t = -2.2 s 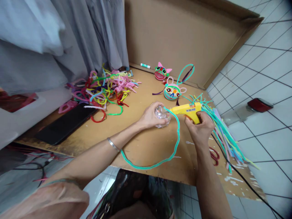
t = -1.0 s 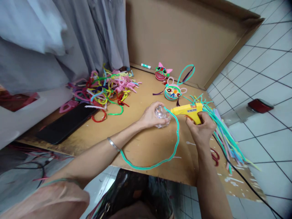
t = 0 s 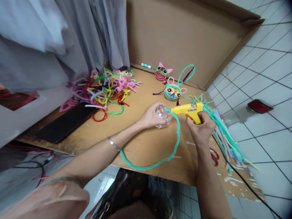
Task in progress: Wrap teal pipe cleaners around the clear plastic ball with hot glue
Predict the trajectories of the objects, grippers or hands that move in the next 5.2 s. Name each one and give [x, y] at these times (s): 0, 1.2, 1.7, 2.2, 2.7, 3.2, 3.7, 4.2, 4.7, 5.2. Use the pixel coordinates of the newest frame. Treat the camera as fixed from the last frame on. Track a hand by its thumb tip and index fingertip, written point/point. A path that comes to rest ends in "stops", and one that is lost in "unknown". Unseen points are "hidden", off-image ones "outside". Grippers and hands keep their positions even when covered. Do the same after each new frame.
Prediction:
clear plastic ball: [163, 117] [163, 117] [163, 118] [163, 118] [164, 121] [164, 121] [164, 122] stops
long teal pipe cleaner strand: [170, 158] [171, 151] [175, 153] [174, 153] [179, 165] [186, 166] [186, 166] [192, 166] stops
yellow hot glue gun: [191, 110] [189, 110] [189, 116] [185, 119] [193, 120] stops
right hand: [188, 117]/[194, 118] [185, 116]/[190, 118] [184, 119]/[192, 121] [179, 117]/[179, 112] [174, 121]/[172, 120] stops

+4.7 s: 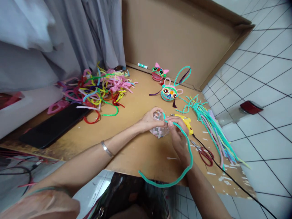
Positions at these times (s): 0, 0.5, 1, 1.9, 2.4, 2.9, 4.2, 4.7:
long teal pipe cleaner strand: [189, 167] [188, 167] [187, 165] [187, 166] [188, 164] [188, 163] [187, 164] [178, 160]
left hand: [164, 125]/[163, 114] [164, 125]/[162, 114] [165, 123]/[162, 113] [169, 124]/[162, 114] [167, 132]/[163, 115] [167, 129]/[164, 115] [168, 126]/[166, 114] [166, 123]/[164, 113]

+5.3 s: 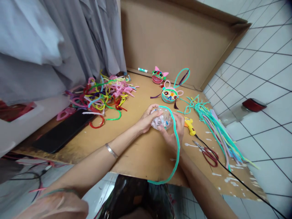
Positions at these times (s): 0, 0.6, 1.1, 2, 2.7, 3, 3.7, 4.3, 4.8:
long teal pipe cleaner strand: [178, 153] [181, 152] [182, 153] [180, 156] [176, 157] [177, 156] [179, 160] [177, 159] [177, 158]
yellow hot glue gun: [189, 125] [189, 125] [189, 125] [189, 125] [189, 125] [189, 125] [186, 121] [192, 110] [189, 107]
left hand: [164, 112]/[158, 108] [167, 117]/[160, 108] [167, 122]/[160, 108] [167, 128]/[163, 111] [166, 125]/[161, 111] [165, 124]/[160, 110] [167, 128]/[163, 113] [167, 127]/[161, 112] [166, 126]/[160, 112]
right hand: [159, 125]/[167, 114] [160, 125]/[168, 115] [159, 126]/[169, 116] [158, 129]/[168, 112] [157, 130]/[167, 110] [171, 123]/[175, 109] [183, 124]/[191, 125] [187, 116]/[193, 113] [184, 112]/[190, 109]

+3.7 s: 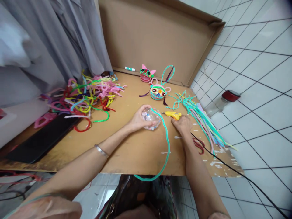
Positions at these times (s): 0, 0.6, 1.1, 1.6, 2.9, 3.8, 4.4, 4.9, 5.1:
yellow hot glue gun: [174, 115] [177, 104] [175, 101] [174, 106] [171, 107] stops
right hand: [173, 118]/[180, 119] [174, 110]/[179, 108] [171, 107]/[177, 104] [172, 112]/[178, 109] [171, 112]/[176, 113] stops

